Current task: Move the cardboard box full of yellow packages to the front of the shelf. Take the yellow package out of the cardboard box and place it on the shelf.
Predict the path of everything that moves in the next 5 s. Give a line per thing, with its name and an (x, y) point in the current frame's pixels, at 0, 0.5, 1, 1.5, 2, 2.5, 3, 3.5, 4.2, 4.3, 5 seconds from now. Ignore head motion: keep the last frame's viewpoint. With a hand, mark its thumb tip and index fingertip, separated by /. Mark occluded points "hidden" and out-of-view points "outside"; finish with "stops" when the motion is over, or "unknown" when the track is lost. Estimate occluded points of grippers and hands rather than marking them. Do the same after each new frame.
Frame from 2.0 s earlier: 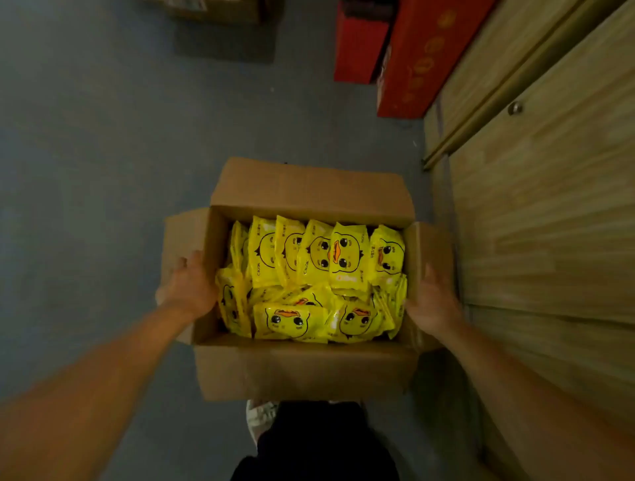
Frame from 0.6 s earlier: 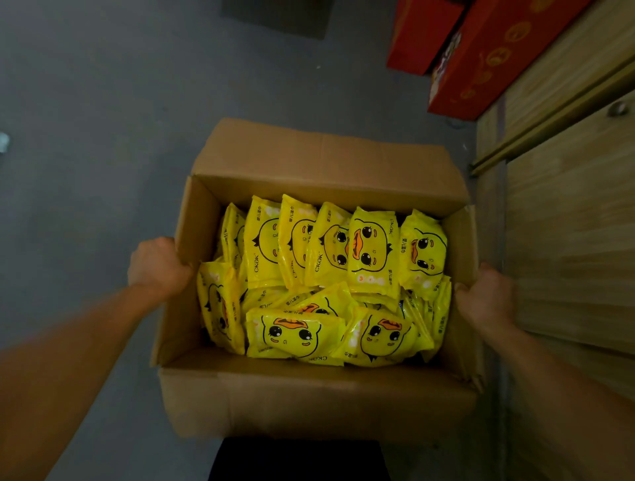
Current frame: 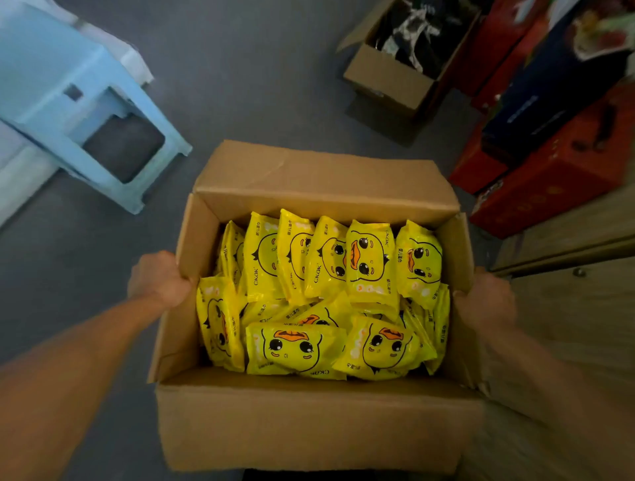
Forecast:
open cardboard box: (322, 298) (200, 271) outside outside outside outside outside outside outside outside outside
left hand: (186, 279)/(174, 275) outside outside outside outside outside outside outside outside outside outside
right hand: (457, 290)/(474, 284) (367, 193)/(376, 170) (125, 5)/outside outside outside outside outside outside outside outside outside

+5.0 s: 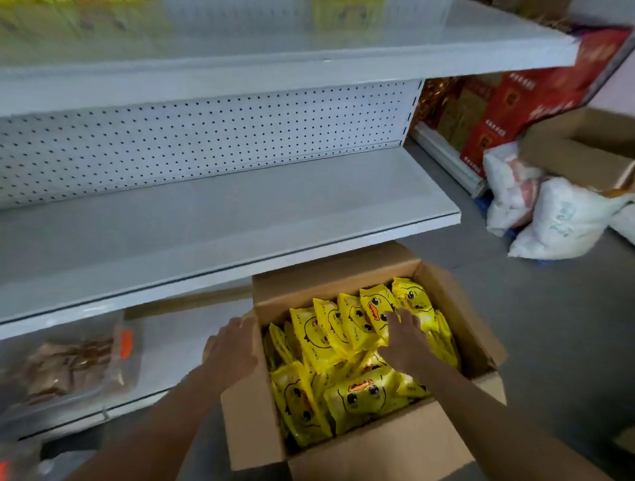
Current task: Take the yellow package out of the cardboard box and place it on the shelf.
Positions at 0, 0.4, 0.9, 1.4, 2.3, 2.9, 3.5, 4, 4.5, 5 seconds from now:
yellow duck package: (380, 309) (380, 309) (380, 309) (388, 317) (362, 312) (315, 307) (274, 293) (131, 243) outside outside
yellow duck package: (422, 362) (422, 362) (422, 362) (423, 361) (399, 349) (368, 351) (350, 327) (212, 251) outside outside
left hand: (257, 350)/(255, 315) (254, 353)/(274, 318) (313, 332)/(330, 305) (384, 307)/(400, 298) (370, 313)/(362, 298) (321, 301)/(317, 286) (277, 284)/(278, 268) (137, 226)/(141, 210) outside outside
right hand: (380, 345)/(386, 310) (372, 397)/(402, 371) (402, 381)/(429, 371) (404, 367)/(419, 365) (391, 370)/(385, 361) (387, 361)/(409, 359) (358, 323)/(379, 327) (224, 244)/(234, 250) outside outside

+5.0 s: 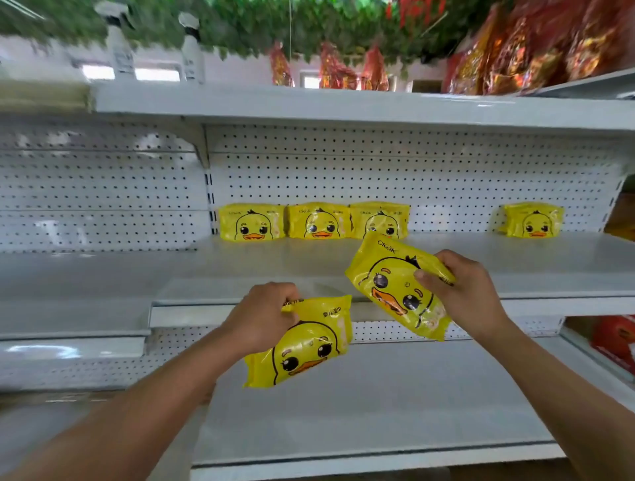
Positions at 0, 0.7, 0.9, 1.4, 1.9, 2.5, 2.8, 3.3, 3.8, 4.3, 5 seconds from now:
yellow duck package: (300, 340) (228, 234) (232, 221) (240, 223) (234, 211) (234, 211) (234, 211) hidden hidden hidden hidden
yellow duck package: (400, 286) (333, 242) (323, 240) (299, 243) (256, 241) stops
left hand: (299, 310)/(299, 311) (233, 216)/(235, 207) (237, 212)/(236, 209) (253, 211)/(255, 203) (207, 203)/(212, 191) (257, 215)/(264, 201) (344, 252)/(354, 233) (573, 462)/(582, 434) outside outside outside
right hand: (414, 271)/(426, 278) (332, 224)/(344, 230) (319, 220)/(332, 227) (293, 224)/(295, 222) (247, 225)/(252, 223) (290, 236)/(304, 203) (374, 280)/(392, 242) outside outside outside outside

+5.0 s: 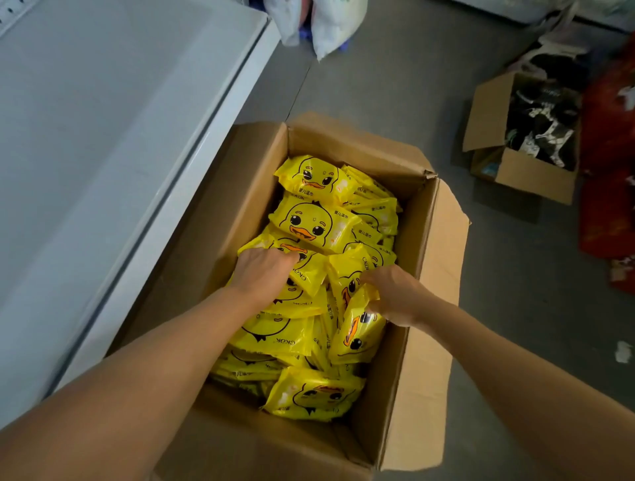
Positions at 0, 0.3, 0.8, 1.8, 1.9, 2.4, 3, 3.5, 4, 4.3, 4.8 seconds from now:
yellow duck package: (288, 260) (282, 272) (278, 282) (248, 351) (244, 371) (252, 385) (180, 461) hidden hidden hidden hidden
yellow duck package: (359, 325) (358, 290) (361, 299) (335, 304) (331, 306) (348, 303) (312, 330) hidden hidden hidden hidden
left hand: (276, 256)/(291, 256) (258, 300)/(272, 295) (280, 292)/(262, 281) (216, 346)/(209, 337) (212, 362)/(206, 353) (221, 369)/(219, 359) (135, 436)/(133, 421) unknown
right hand: (364, 307)/(361, 286) (360, 251)/(354, 224) (370, 260)/(370, 253) (312, 274)/(303, 261) (300, 281)/(286, 266) (343, 313)/(380, 284) (321, 330)/(346, 302) unknown

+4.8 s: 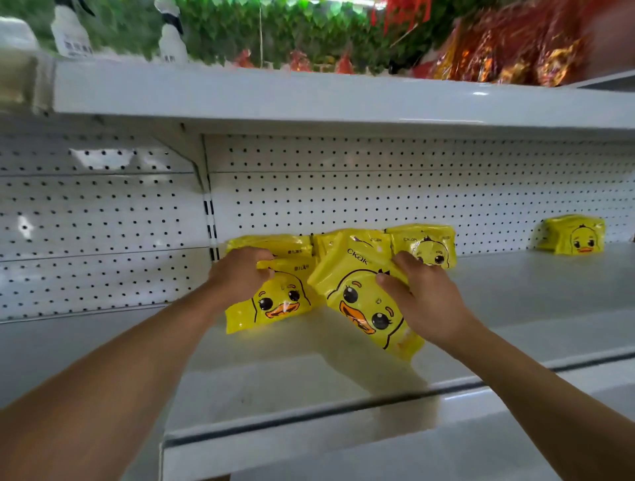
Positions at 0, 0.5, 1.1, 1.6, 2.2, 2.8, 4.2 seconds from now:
yellow duck package: (270, 298) (255, 290) (246, 269) stops
yellow duck package: (366, 300) (314, 306) (265, 295) stops
left hand: (272, 269)/(271, 254) (265, 266)/(260, 259) (210, 256)/(213, 246) (313, 270)/(317, 255) outside outside outside
right hand: (377, 270)/(395, 276) (312, 281)/(326, 279) (261, 278)/(266, 256) (362, 303)/(363, 251) outside outside outside

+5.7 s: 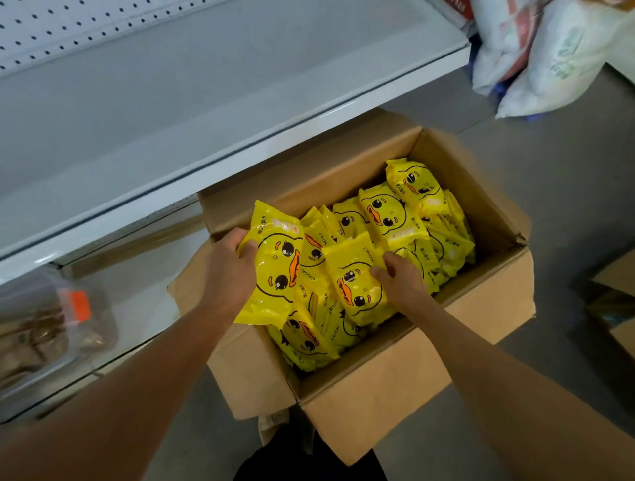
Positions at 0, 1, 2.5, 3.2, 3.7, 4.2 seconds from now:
yellow duck package: (271, 264) outside hidden hidden hidden hidden

